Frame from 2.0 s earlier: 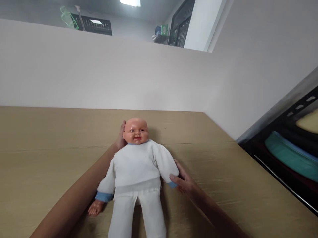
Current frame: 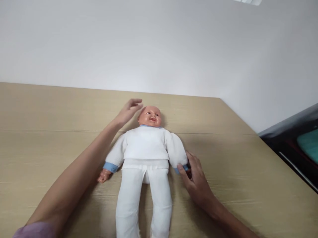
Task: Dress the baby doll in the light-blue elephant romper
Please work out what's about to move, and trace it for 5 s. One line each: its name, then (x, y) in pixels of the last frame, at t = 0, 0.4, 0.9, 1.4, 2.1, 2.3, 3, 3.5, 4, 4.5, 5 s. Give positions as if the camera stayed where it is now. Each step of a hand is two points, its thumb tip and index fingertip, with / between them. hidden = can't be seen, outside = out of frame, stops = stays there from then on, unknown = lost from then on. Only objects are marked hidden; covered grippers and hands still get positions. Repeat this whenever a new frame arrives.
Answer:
left hand: (143, 105)/(142, 103) (185, 154)/(172, 169) unknown
right hand: (180, 166)/(181, 152) (204, 213)/(199, 220) outside outside outside outside unknown

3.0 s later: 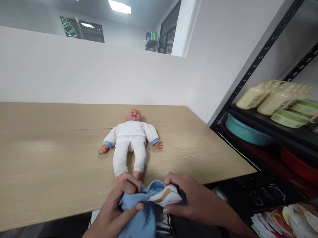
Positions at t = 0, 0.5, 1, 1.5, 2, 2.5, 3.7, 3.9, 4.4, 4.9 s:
light-blue elephant romper: (147, 208) (152, 195) (136, 192) (151, 183) (143, 189) (135, 194) (123, 196) (126, 196) (128, 190) (131, 179)
left hand: (140, 202)/(134, 202) (144, 205)/(142, 175) (138, 181)/(130, 182) (140, 188)/(139, 185) (131, 191)/(134, 173) (127, 217)/(135, 197) (117, 194)/(120, 186) (113, 197)/(118, 187) (115, 186)/(117, 170) (116, 178)/(117, 169)
right hand: (166, 210)/(166, 191) (156, 193)/(152, 187) (141, 198)/(138, 174) (150, 154)/(144, 151) (151, 202)/(143, 187) unknown

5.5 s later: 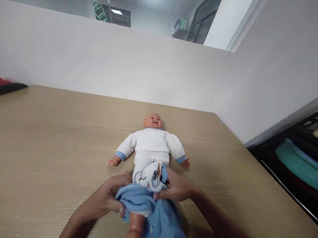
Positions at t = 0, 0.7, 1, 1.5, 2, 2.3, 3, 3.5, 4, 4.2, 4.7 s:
baby doll in white clothes: (152, 151) (152, 151) (152, 151) (152, 151) (152, 151) (152, 151) (152, 151) (152, 151) (152, 151) (152, 151) (149, 143)
light-blue elephant romper: (151, 202) (155, 208) (162, 228) (172, 226) (169, 225) (162, 232) (166, 229) (171, 222) (170, 223) (169, 213) (163, 194)
left hand: (124, 214)/(129, 199) (141, 188)/(140, 168) (164, 220)/(162, 198) outside/(172, 214) (167, 210)/(171, 191) outside/(165, 221) outside/(169, 229) (162, 217)/(166, 210) (160, 217)/(167, 201) (158, 208)/(165, 192) (154, 186)/(162, 169)
right hand: (152, 201)/(144, 185) (170, 182)/(165, 181) (169, 197)/(167, 196) (181, 211)/(169, 195) (177, 207)/(164, 186) outside/(160, 217) (164, 233)/(165, 212) (171, 226)/(171, 204) (177, 231)/(177, 210) (179, 217)/(178, 198) (171, 201)/(166, 195)

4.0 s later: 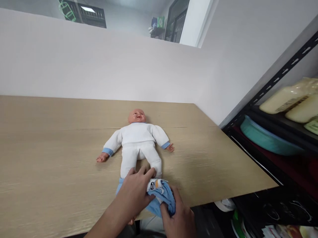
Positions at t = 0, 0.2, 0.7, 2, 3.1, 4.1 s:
baby doll in white clothes: (138, 142) (138, 142) (134, 135) (135, 133) (134, 136) (135, 136)
light-blue elephant romper: (159, 197) (158, 189) (151, 176) (143, 175) (142, 168) (138, 168)
left hand: (150, 193)/(155, 180) (147, 187)/(153, 173) (143, 170)/(149, 155) (138, 172)/(145, 148) (142, 170)/(138, 163) (122, 172)/(122, 159)
right hand: (166, 203)/(165, 186) (167, 191)/(166, 177) (160, 180)/(155, 177) (151, 186)/(147, 176) (151, 180)/(152, 167) (146, 160)/(146, 155)

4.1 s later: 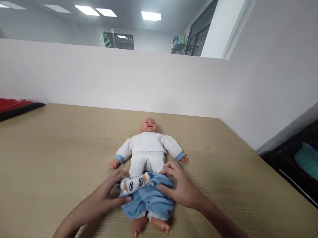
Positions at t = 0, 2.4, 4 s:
baby doll in white clothes: (148, 154) (149, 153) (153, 145)
light-blue elephant romper: (148, 196) (149, 171) (150, 162)
left hand: (130, 197)/(132, 179) (132, 154)/(138, 154) (139, 144)/(142, 145)
right hand: (157, 188)/(158, 179) (168, 154)/(165, 152) unknown

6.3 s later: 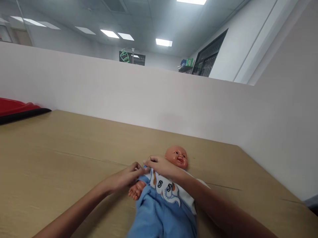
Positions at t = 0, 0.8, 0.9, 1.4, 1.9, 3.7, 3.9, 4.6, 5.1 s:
baby doll in white clothes: (168, 189) (168, 186) (169, 183) (162, 185) (165, 189) (174, 197) (171, 196) (178, 202) (178, 202)
light-blue elephant romper: (162, 212) (161, 206) (161, 203) (158, 205) (159, 209) (168, 217) (165, 217) (167, 227) (174, 231)
left hand: (149, 170)/(144, 177) (130, 182)/(130, 175) (130, 177)/(126, 172) (130, 174)/(127, 169) (131, 173)/(129, 168) (149, 180)/(152, 182) (147, 181)/(152, 183) (152, 185)/(145, 189) (209, 215)/(206, 209)
right hand: (144, 163)/(148, 169) (163, 159)/(160, 158) (169, 159)/(164, 157) (165, 186)/(168, 193) (189, 224)/(190, 221) unknown

